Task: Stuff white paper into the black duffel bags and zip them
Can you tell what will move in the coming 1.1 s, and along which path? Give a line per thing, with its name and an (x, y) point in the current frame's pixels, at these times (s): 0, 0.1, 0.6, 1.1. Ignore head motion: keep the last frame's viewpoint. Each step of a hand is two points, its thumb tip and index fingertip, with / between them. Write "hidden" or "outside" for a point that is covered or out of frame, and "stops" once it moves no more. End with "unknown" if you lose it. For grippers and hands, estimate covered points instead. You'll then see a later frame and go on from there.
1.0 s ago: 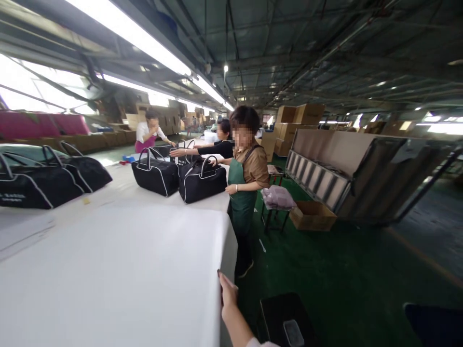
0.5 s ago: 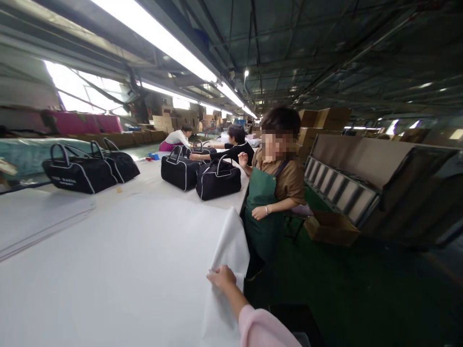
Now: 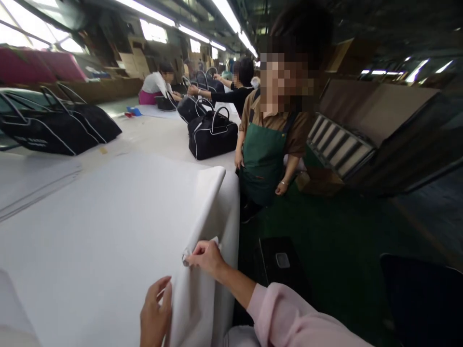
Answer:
large white paper sheet: (123, 246) (123, 244) (148, 238) (140, 238)
left hand: (170, 284)/(170, 279) (174, 278)/(175, 272) (174, 262)/(175, 271) (151, 279)/(150, 283)
right hand: (188, 258)/(194, 258) (187, 272)/(194, 271) (207, 261)/(207, 252) (197, 256)/(201, 260)

